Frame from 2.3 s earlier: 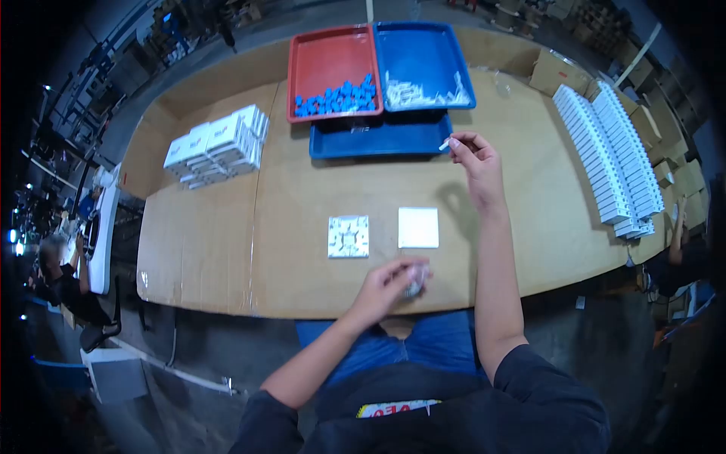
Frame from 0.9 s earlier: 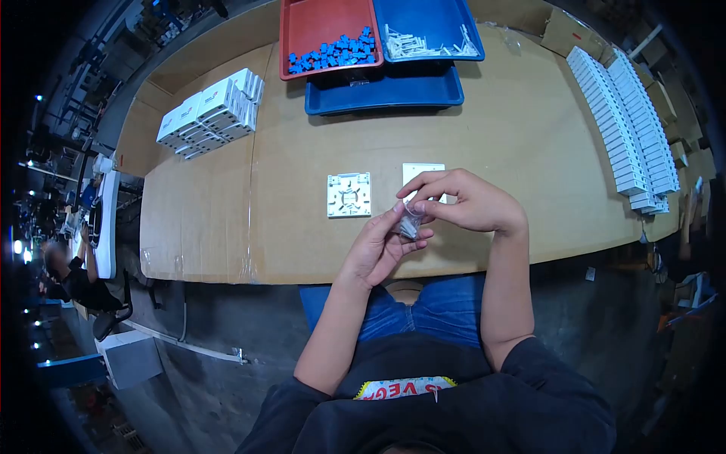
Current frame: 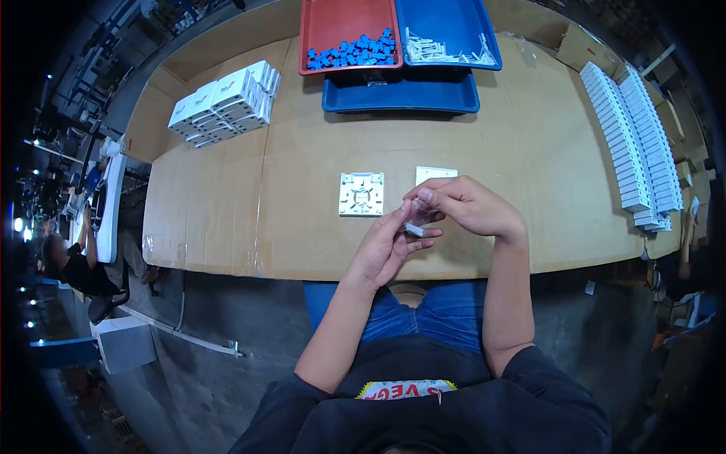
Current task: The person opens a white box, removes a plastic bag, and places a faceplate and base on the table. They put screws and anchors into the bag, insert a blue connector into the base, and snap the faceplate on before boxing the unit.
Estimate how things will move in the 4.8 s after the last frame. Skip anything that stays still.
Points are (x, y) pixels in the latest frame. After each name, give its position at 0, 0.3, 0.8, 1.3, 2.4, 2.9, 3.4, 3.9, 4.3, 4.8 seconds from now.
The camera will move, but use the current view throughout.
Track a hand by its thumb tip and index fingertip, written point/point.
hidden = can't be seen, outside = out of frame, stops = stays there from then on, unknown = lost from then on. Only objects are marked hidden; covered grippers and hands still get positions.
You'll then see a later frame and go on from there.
small clear plastic bag: (417, 220) (414, 223) (397, 219) (406, 219) (404, 215) (405, 217) (409, 218) stops
white wall anchors: (414, 229) (412, 230) (395, 227) (403, 228) (401, 224) (403, 224) (406, 226) (406, 227) (405, 229) hidden
thin silvery screw: hidden hidden hidden hidden (441, 34) (467, 99) (434, 197) (418, 212) hidden hidden
left hand: (403, 204)/(427, 203) (399, 204)/(423, 203) (378, 202)/(408, 200) (388, 203)/(418, 202) (389, 201)/(417, 196) (388, 203)/(416, 199) (394, 205)/(423, 205) (396, 207)/(421, 209) (397, 208)/(421, 212) (407, 215)/(425, 221)
right hand: (422, 197)/(414, 210) (416, 200)/(407, 211) (458, 95)/(453, 94) (433, 47)/(426, 45) (449, 38)/(442, 37) (472, 109)/(465, 109) (452, 195)/(447, 192) (428, 210)/(427, 206) (419, 215)/(418, 212) (425, 219)/(424, 214)

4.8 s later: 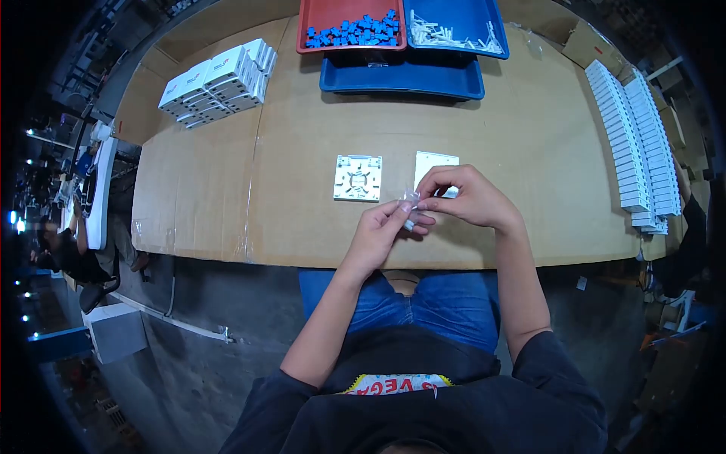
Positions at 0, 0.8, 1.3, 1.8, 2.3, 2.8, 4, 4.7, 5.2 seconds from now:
left hand: (407, 202)/(425, 209) (407, 197)/(410, 190) (403, 190)/(405, 185) (406, 190)/(404, 186) (404, 192)/(402, 189) (412, 197)/(410, 192) (407, 194)/(408, 194) (390, 191)/(414, 201) (399, 199)/(400, 196)
right hand: (426, 206)/(425, 202) (421, 198)/(421, 183) (425, 188)/(424, 182) (428, 186)/(427, 181) (425, 190)/(425, 183) (422, 199)/(421, 190) (423, 196)/(423, 197) (436, 188)/(426, 185) (448, 196)/(433, 195)

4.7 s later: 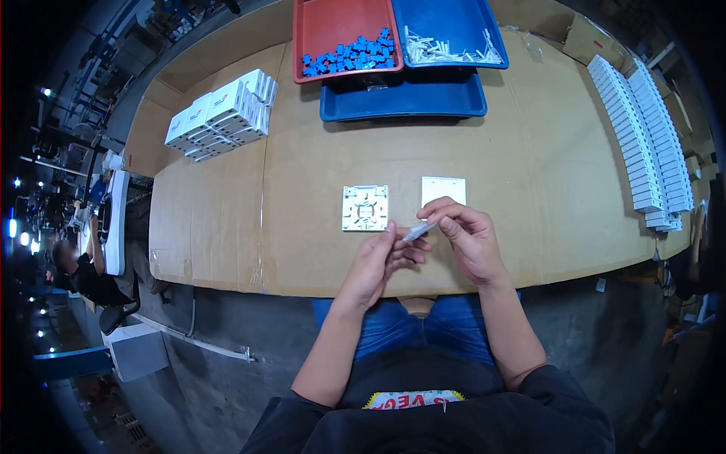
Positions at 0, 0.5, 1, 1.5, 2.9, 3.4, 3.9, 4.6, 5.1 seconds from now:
small clear plastic bag: (419, 232) (426, 241) (423, 231) (426, 226) (412, 230) (407, 227) (407, 227) (405, 226) (400, 227)
left hand: (394, 226)/(420, 232) (403, 234)/(405, 230) (408, 239)/(401, 222) (415, 242)/(415, 227) (411, 236)/(404, 217) (404, 231)/(398, 215) (404, 230)/(399, 213) (398, 240)/(390, 208) (391, 233)/(379, 206)
right hand: (439, 222)/(428, 221) (452, 229)/(436, 229) (424, 244)/(419, 216) (421, 236)/(414, 213) (424, 234)/(421, 209) (425, 228)/(423, 205) (423, 231)/(415, 215) (419, 231)/(414, 213) (415, 233)/(412, 215)

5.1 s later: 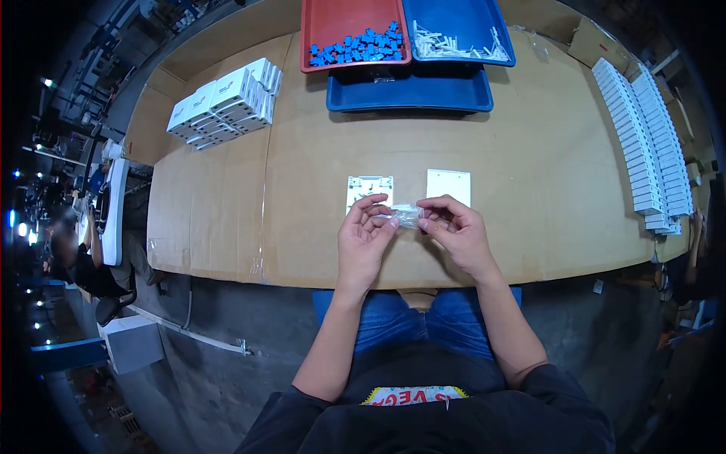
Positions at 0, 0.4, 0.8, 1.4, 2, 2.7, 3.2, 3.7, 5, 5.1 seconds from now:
small clear plastic bag: (406, 217) (408, 229) (378, 204) (376, 204) (377, 205) (379, 211) (395, 227) stops
white square socket base: (370, 194) (370, 194) (370, 194) (369, 199) (368, 201) (368, 208) (367, 207) (368, 207) (394, 221) (392, 221)
blue connector: hidden hidden hidden hidden hidden hidden hidden (377, 0) (395, 196) (384, 202)
left hand: (397, 223)/(385, 195) (399, 244)/(398, 221) (358, 215)/(359, 202) (354, 217)/(355, 205) (361, 227)/(357, 207) (360, 233)/(359, 208) (367, 232)/(345, 177) (366, 232)/(347, 179) (397, 248)/(366, 195) (396, 247)/(366, 195)
right hand: (421, 224)/(418, 206) (417, 230)/(413, 217) (388, 210)/(383, 198) (381, 213)/(381, 207) (380, 210)/(383, 206) (385, 210)/(386, 205) (392, 23)/(392, 17) (385, 9)/(385, 3) (395, 206)/(392, 185) (385, 214)/(382, 191)

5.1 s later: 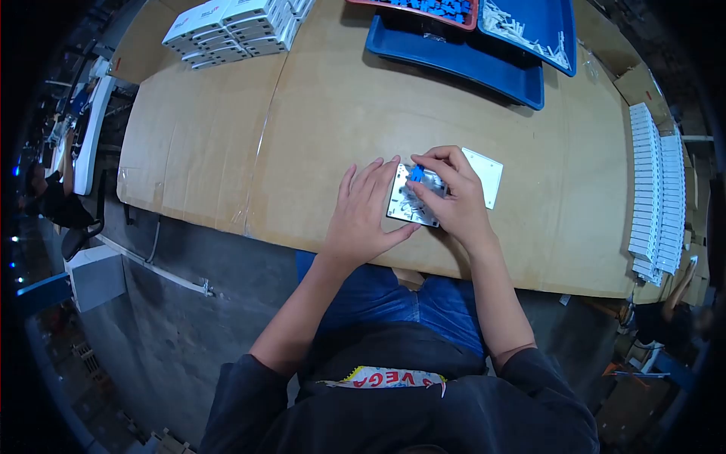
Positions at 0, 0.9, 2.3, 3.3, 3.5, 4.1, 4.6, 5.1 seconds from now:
small clear plastic bag: (411, 199) (411, 199) (368, 198) (412, 207) (416, 206) (420, 205) (419, 202) hidden
white square socket base: (415, 195) (409, 194) (378, 212) (425, 220) (429, 218) (435, 217) (434, 216) (428, 221)
white square faceplate: (483, 177) (483, 177) (495, 187) (471, 198) (455, 195) (452, 201) (449, 198) (450, 211)
blue connector: (416, 174) (401, 176) (403, 212) (445, 238) (448, 236) (454, 232) (454, 230) hidden
left hand: (414, 226)/(397, 159) (409, 225)/(395, 162) (344, 204)/(348, 158) (397, 185)/(445, 195) (402, 185)/(444, 189) (409, 181)/(450, 188) stops
right hand: (414, 187)/(417, 161) (403, 190)/(409, 171) (507, 179)/(516, 168) (481, 195)/(456, 160) (458, 208)/(439, 172) (455, 209)/(434, 183) (447, 200)/(427, 184) (448, 222)/(429, 188)

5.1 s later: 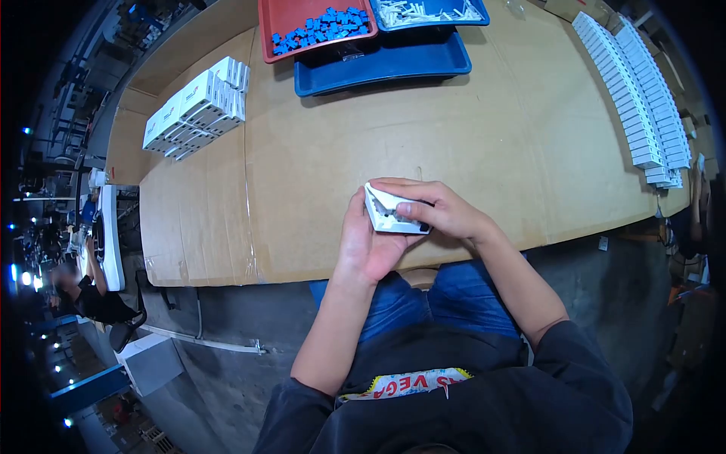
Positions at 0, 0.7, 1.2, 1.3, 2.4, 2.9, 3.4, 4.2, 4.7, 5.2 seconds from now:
white square socket base: (392, 219) (384, 229) (376, 236) (376, 240) (403, 213) (393, 201) (405, 201) (414, 223) stops
white square faceplate: (394, 202) (398, 223) (389, 230) (391, 233) (412, 225) (402, 216) (405, 210) (418, 235) stops
left hand: (364, 188)/(401, 178) (343, 193)/(395, 180) (325, 204)/(388, 173) (328, 206)/(390, 175) (407, 238)/(404, 209) (395, 221)/(393, 198) (376, 218)/(358, 175) (409, 247)/(400, 212) stops
right hand: (398, 213)/(376, 190) (406, 269)/(370, 208) (407, 283)/(364, 220) (407, 285)/(364, 224) (431, 212)/(420, 192) (419, 205)/(416, 176) (414, 219)/(422, 162) (432, 243)/(429, 204) (429, 241)/(430, 207) (428, 234)/(429, 194)

